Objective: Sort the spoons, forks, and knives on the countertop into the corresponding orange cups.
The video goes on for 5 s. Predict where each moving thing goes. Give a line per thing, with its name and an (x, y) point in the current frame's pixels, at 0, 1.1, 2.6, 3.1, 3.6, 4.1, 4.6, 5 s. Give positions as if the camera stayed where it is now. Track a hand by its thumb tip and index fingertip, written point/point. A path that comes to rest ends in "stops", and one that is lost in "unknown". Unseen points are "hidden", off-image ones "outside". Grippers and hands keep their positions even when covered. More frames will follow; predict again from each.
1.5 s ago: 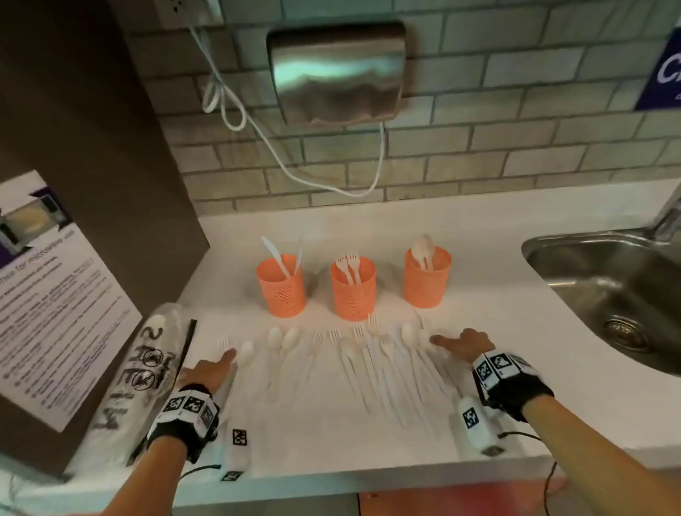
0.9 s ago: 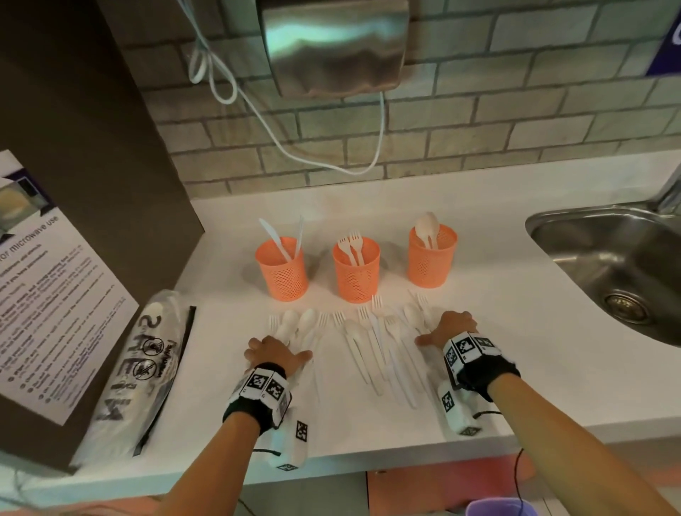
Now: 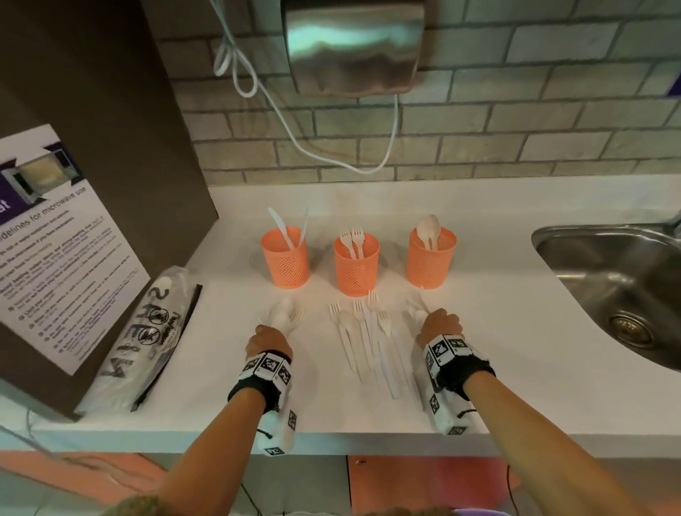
bunch of white plastic cutlery, mostly spoons: (417, 317) (426, 282) (439, 258) (433, 268) (438, 269) (425, 296) (413, 301) (404, 283)
left hand: (279, 346)/(264, 339) (416, 309)/(413, 291) (405, 296)/(424, 296) (426, 285)/(442, 285) (405, 286)/(415, 289) (424, 215)/(417, 201) (437, 240)/(416, 271) (369, 234)/(375, 233)
right hand: (424, 331)/(437, 322) (403, 273)/(388, 294) (409, 261)/(420, 255) (408, 278)/(416, 269) (413, 290)/(414, 281) (407, 325)/(407, 315) (390, 320)/(389, 311) (384, 306)/(385, 298)

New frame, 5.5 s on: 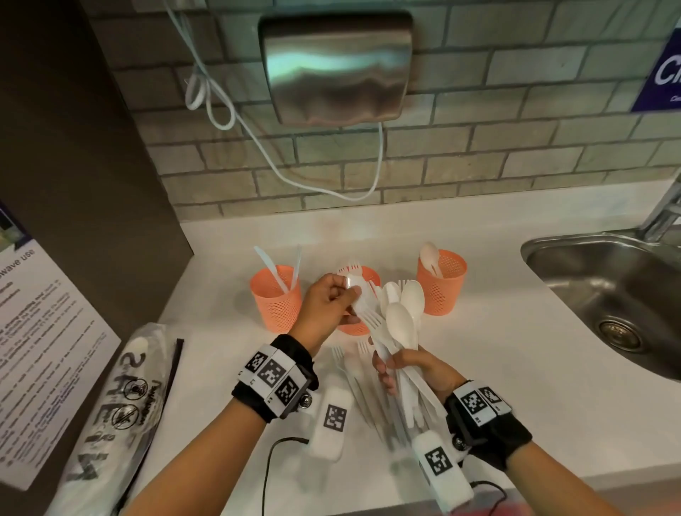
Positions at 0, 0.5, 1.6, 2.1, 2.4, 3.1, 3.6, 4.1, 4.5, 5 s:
bunch of white plastic cutlery, mostly spoons: (402, 335) (392, 340) (420, 346) (443, 340) (437, 337) (437, 340) (434, 334) (435, 333) (443, 324) (437, 331)
bunch of white plastic knives: (360, 295) (329, 285) (362, 283) (320, 257) (384, 281) (399, 288) (371, 275) (334, 259) (376, 279) (394, 284)
left hand: (357, 287)/(357, 286) (332, 276)/(336, 275) (388, 287)/(386, 287) (339, 245)/(354, 250) (411, 295)/(414, 296) (429, 300)/(424, 305) (389, 271)/(387, 279) (341, 248)/(353, 252) (402, 294)/(406, 296) (414, 297)/(412, 301)
right hand: (386, 368)/(373, 356) (377, 371)/(362, 354) (407, 383)/(401, 364) (431, 371)/(416, 350) (419, 365)/(414, 348) (415, 368)/(422, 364) (420, 363)/(423, 358) (420, 360)/(418, 354) (424, 354)/(423, 348) (415, 355)/(419, 351)

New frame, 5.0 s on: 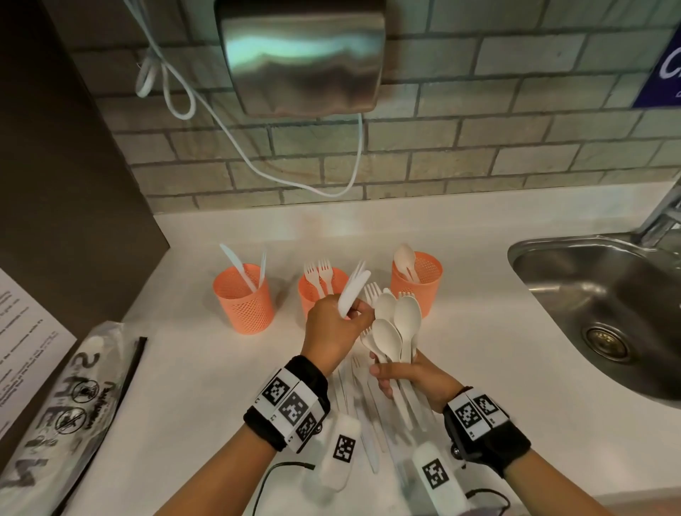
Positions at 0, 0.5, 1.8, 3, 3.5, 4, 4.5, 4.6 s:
bunch of white plastic cutlery, mostly spoons: (394, 345) (387, 345) (384, 340) (382, 345) (378, 338) (388, 352) (405, 340) (407, 337)
bunch of white plastic knives: (352, 293) (341, 280) (316, 291) (349, 291) (358, 270) (348, 264) (310, 234) (318, 242)
left hand: (373, 307)/(370, 311) (364, 286)/(359, 289) (334, 287)/(346, 300) (363, 289)/(369, 311) (384, 272)/(366, 287) (369, 278)/(366, 273) (340, 235)/(344, 242) (354, 245)/(356, 258)
right hand: (369, 370)/(373, 365) (363, 374)/(366, 364) (387, 353)/(399, 336) (378, 362)/(381, 325) (369, 373)/(363, 342) (374, 388)/(348, 351) (390, 376)/(393, 372) (392, 371)/(401, 372)

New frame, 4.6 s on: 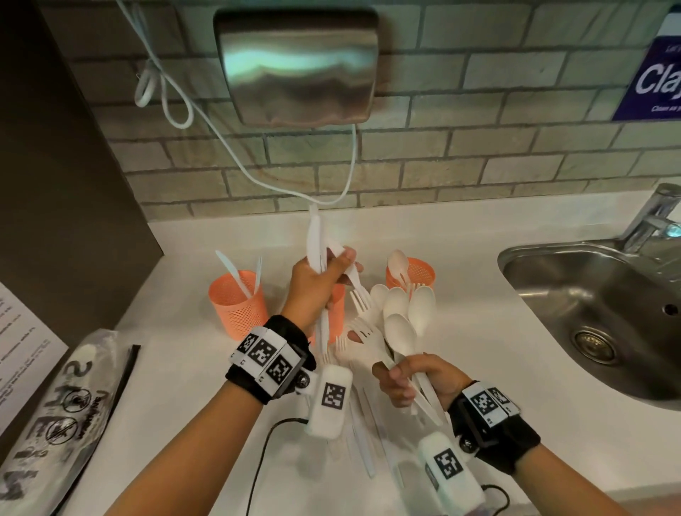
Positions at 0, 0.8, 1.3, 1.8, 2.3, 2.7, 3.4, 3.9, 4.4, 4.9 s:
bunch of white plastic cutlery, mostly spoons: (401, 340) (405, 334) (420, 318) (412, 315) (402, 318) (390, 326) (395, 341) (397, 346) (386, 345) (374, 365)
bunch of white plastic knives: (316, 247) (271, 271) (202, 234) (228, 268) (226, 280) stops
bunch of white plastic forks: hidden hidden hidden hidden hidden (363, 310) (336, 314) (310, 297) (339, 327) (338, 333)
left hand: (349, 251)/(351, 263) (280, 241)/(290, 260) (214, 216)/(225, 237) (242, 260)/(226, 246) (258, 251)/(257, 237) (377, 319)/(375, 343) (362, 308)/(367, 313) (320, 300)/(337, 304) (366, 335)/(374, 320) (353, 336)/(346, 339)
right hand: (387, 374)/(395, 374) (384, 360)/(374, 352) (399, 322)/(393, 322) (390, 326)/(382, 325) (382, 328)/(367, 322) (365, 347)/(369, 363) (368, 357)/(358, 349) (374, 359)/(366, 351) (369, 366)/(372, 358) (367, 390)/(372, 385)

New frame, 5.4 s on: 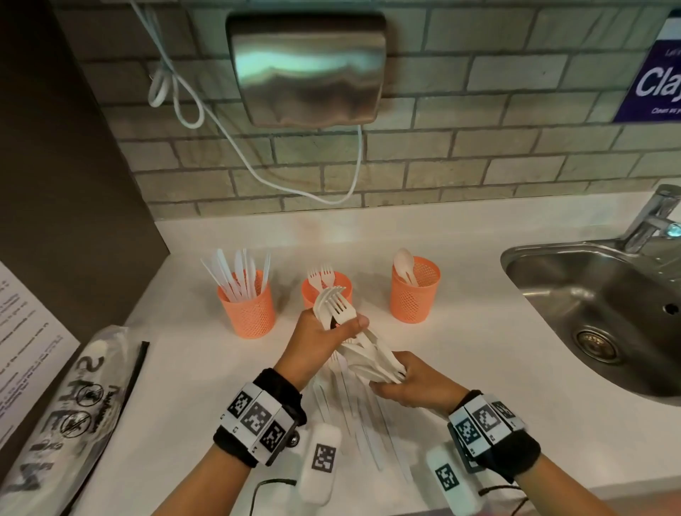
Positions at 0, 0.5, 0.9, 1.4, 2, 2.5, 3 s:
bunch of white plastic cutlery, mostly spoons: (375, 360) (408, 337) (417, 332) (412, 323) (428, 328) (446, 323) (443, 320)
bunch of white plastic forks: (333, 309) (295, 281) (371, 311) (332, 294) (305, 262) (328, 258) (325, 286)
left hand: (362, 318)/(363, 321) (328, 272)/(326, 287) (392, 320)/(399, 311) (357, 293)/(353, 308) (315, 256)/(327, 267) (342, 258)/(350, 250) (340, 254)/(348, 243)
right hand: (367, 384)/(366, 378) (395, 372)/(381, 357) (397, 364)/(367, 355) (391, 337)/(377, 329) (404, 337)/(397, 336) (436, 319)/(427, 336) (429, 314)/(429, 329)

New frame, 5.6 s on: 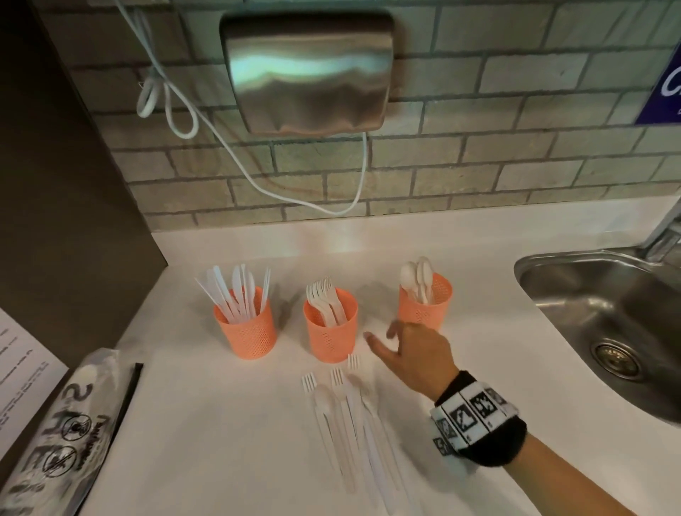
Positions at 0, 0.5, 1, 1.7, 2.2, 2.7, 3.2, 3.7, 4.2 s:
bunch of white plastic cutlery, mostly forks: (353, 423) hidden hidden hidden hidden hidden (427, 413) (460, 473) (465, 437)

